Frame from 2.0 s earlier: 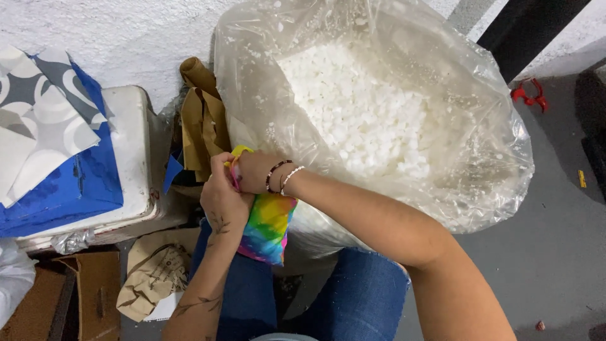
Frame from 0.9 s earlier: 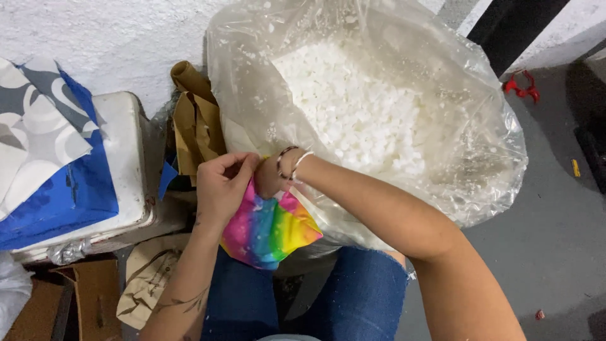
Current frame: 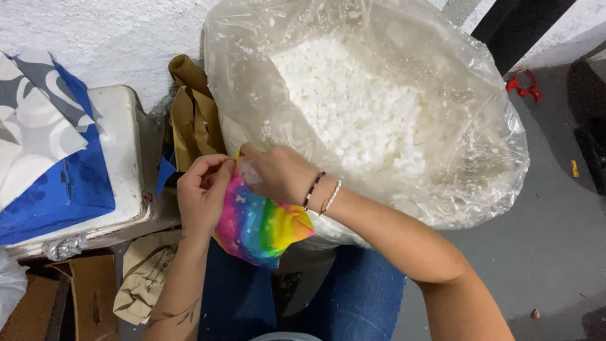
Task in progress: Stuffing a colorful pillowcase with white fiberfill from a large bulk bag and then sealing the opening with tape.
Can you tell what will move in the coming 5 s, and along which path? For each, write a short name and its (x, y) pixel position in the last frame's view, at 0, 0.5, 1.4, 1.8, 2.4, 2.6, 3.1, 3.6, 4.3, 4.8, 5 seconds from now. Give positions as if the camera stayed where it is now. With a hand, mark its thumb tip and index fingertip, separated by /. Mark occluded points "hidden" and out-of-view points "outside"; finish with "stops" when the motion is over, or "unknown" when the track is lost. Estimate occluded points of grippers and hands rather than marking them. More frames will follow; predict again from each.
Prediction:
left hand: (230, 161)/(231, 161) (224, 160)/(235, 152) (231, 157)/(235, 154) (234, 158)/(241, 157) (244, 154)/(241, 153) (247, 152)/(250, 157) (233, 148)/(236, 164) (234, 135)/(240, 151) (232, 160)/(242, 172) (233, 158)/(236, 162) (237, 159)/(241, 160)
right hand: (251, 182)/(248, 155) (249, 173)/(239, 164) (252, 175)/(234, 145) (258, 176)/(240, 155) (285, 192)/(262, 163) (273, 180)/(250, 165) (242, 242)/(234, 173) (234, 224)/(260, 194) (229, 215)/(255, 188) (244, 204)/(253, 174) (240, 200)/(249, 159)

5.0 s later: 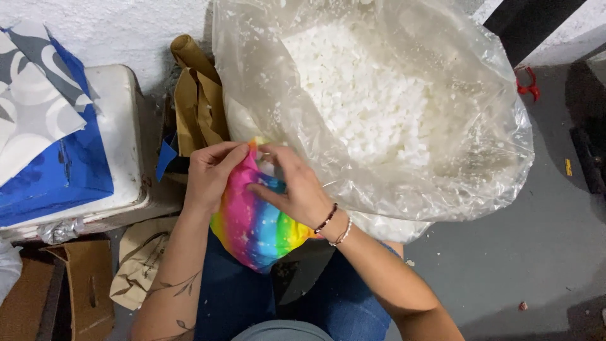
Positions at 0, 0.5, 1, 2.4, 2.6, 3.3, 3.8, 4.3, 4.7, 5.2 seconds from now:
rainbow pillowcase: (258, 212) (263, 213) (245, 243) (241, 209) (239, 210) (243, 221) (229, 200) (238, 201) (228, 208) (197, 192)
left hand: (245, 146)/(248, 148) (249, 141)/(255, 147) (262, 148)/(273, 149) (270, 151)/(259, 159) (269, 150)/(257, 152) (271, 152)/(265, 154) (224, 257)/(217, 118) (240, 208)/(240, 191) (237, 248)/(207, 201) (209, 218)/(164, 193)
right hand: (248, 189)/(259, 146) (270, 250)/(261, 191) (248, 228)/(266, 211) (301, 264)/(292, 224) (308, 264)/(301, 229) (334, 276)/(297, 268) (275, 237)/(238, 214) (263, 254)/(239, 240) (244, 236)/(246, 242) (213, 189)/(218, 156)

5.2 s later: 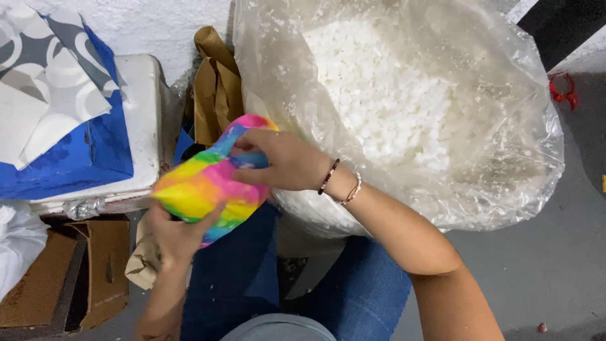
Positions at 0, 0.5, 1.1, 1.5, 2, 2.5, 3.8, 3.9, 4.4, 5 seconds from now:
rainbow pillowcase: (216, 182) (212, 180) (269, 166) (270, 159) stops
handful of white fiberfill: hidden hidden hidden hidden hidden (426, 103) (425, 106) (427, 108) (405, 123) (453, 108)
left hand: (225, 209)/(186, 182) (209, 180)/(196, 132) (245, 154)/(253, 122) (220, 161)/(192, 118) (241, 177)/(224, 151) (463, 129)/(452, 83) (419, 86)/(405, 90) (428, 87)/(422, 98) (396, 101)/(402, 109) (424, 85)/(377, 81)
right hand: (231, 181)/(238, 149) (248, 168)/(225, 158) (363, 146)/(357, 130) (386, 145)/(393, 114) (360, 144)/(345, 130) (405, 82)/(414, 95) (431, 116)/(459, 88) (424, 117)/(449, 83) (422, 110)/(421, 98) (484, 92)/(464, 96)

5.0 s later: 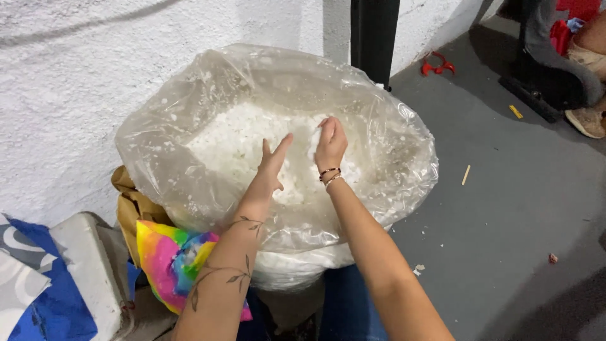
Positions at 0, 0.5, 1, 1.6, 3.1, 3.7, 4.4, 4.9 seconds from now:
rainbow pillowcase: (178, 265) (178, 265) (178, 265) (178, 265) (177, 301) (176, 296) (177, 289) (181, 283)
handful of white fiberfill: (318, 140) (290, 147) (292, 149) (287, 150) (159, 264) (178, 284) hidden hidden
left hand: (292, 133)/(265, 142) (282, 136)/(292, 141) (255, 122)/(292, 130) (293, 148)/(293, 136) (182, 283)/(164, 278) (178, 283)/(172, 285) (168, 274)/(155, 281) (182, 267)/(165, 273)
right hand: (330, 121)/(321, 128) (294, 146)/(282, 141) (276, 157)/(288, 134) (280, 161)/(287, 137) (143, 275)/(149, 246) (176, 287)/(170, 278) (196, 270)/(187, 270) (192, 272)/(187, 269)

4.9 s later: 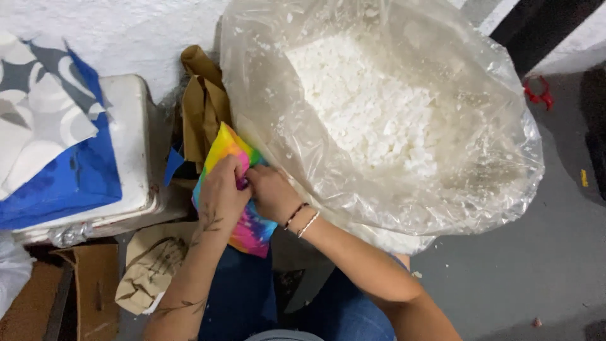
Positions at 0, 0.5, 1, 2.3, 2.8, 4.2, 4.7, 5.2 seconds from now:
rainbow pillowcase: (241, 194) (240, 192) (240, 188) (231, 185) (234, 186) (240, 189) (226, 192) (232, 193)
left hand: (249, 180)/(237, 179) (245, 166)/(219, 141) (242, 174)/(224, 140) (290, 183)/(265, 187) (246, 204)/(247, 196) (254, 201)/(251, 199) (262, 215)/(268, 213) (216, 151)/(217, 140)
right hand: (253, 189)/(249, 184) (253, 199)/(250, 182) (254, 174)/(252, 176) (232, 162)/(243, 174) (250, 192)/(239, 165) (263, 230)/(254, 200) (245, 226)/(240, 201) (242, 242)/(243, 177)

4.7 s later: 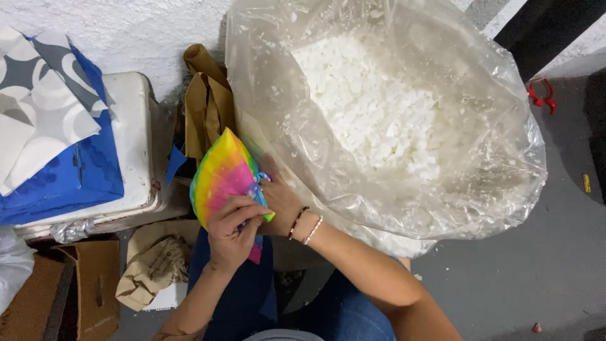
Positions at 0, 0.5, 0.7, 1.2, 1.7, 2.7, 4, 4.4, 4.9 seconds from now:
rainbow pillowcase: (230, 188) (235, 189) (231, 195) (228, 192) (226, 200) (151, 207) (258, 188) (268, 193) (269, 190)
left hand: (265, 210)/(271, 208) (220, 147)/(222, 136) (241, 168)/(230, 166) (234, 150)/(224, 155) (228, 221)/(220, 184) (176, 240)/(174, 202) (236, 164)/(234, 139) (272, 161)/(266, 163) (283, 192)/(261, 179)
right hand: (249, 222)/(243, 197) (245, 237)/(246, 173) (235, 238)/(247, 185) (225, 238)/(232, 192) (239, 219)/(234, 190) (289, 213)/(282, 203) (291, 199)/(278, 184) (380, 170)/(381, 148) (382, 150)/(412, 100)

